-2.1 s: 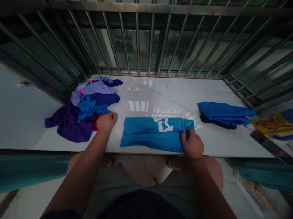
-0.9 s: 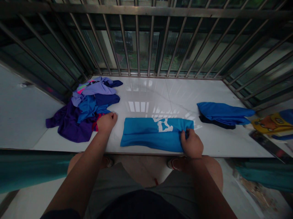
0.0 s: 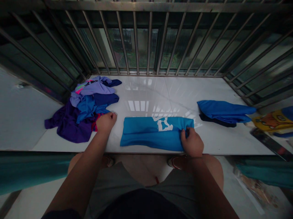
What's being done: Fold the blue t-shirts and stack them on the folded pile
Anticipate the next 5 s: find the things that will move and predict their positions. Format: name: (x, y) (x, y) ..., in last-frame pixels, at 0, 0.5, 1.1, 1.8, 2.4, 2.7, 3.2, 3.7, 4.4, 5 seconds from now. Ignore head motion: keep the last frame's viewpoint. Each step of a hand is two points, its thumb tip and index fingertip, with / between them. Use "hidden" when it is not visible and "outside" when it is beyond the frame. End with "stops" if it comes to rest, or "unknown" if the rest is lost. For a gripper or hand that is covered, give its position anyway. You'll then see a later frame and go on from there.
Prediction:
left hand: (114, 114)/(112, 118) (115, 114)/(112, 118) (121, 116)/(118, 120) (126, 128)/(128, 127) (124, 123)/(126, 122) (121, 127)/(123, 125) (123, 152)/(127, 141) (122, 130)/(120, 126) (118, 129)/(116, 130) (120, 131)/(119, 133)
right hand: (183, 130)/(186, 129) (183, 130)/(186, 129) (183, 130)/(186, 129) (192, 131)/(196, 126) (193, 128)/(190, 125) (191, 138)/(190, 138) (191, 144)/(193, 141) (193, 132)/(195, 128) unknown

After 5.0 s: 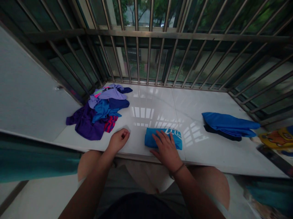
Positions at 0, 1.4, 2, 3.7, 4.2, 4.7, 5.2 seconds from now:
turquoise blue t-shirt with white print: (164, 138) (225, 119) stops
purple shirt with red stripes: (89, 125) (89, 125) (89, 125) (96, 172) (148, 187) (149, 170) (156, 185)
left hand: (129, 133)/(127, 135) (129, 133)/(127, 136) (119, 129)/(111, 123) unknown
right hand: (153, 148)/(150, 137) (228, 127)/(234, 126) (184, 146)/(182, 143) (173, 166)/(172, 166) (157, 213)/(157, 195) (164, 185)/(160, 178) (165, 182)/(157, 174)

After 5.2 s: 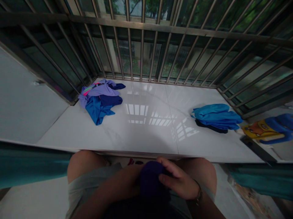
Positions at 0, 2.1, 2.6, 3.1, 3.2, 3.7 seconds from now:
purple shirt with red stripes: (151, 179) (138, 165) (144, 165) (143, 164) (144, 164) (141, 168)
left hand: (147, 189)/(155, 179) (141, 171)/(143, 162) (126, 171)/(130, 160) (128, 175)/(136, 155) (129, 178)/(138, 160) (143, 161)/(142, 155)
right hand: (159, 177)/(152, 169) (141, 190)/(137, 181) (160, 166)/(154, 162) (162, 158)/(157, 159) (163, 155)/(158, 156) (146, 177)/(143, 159)

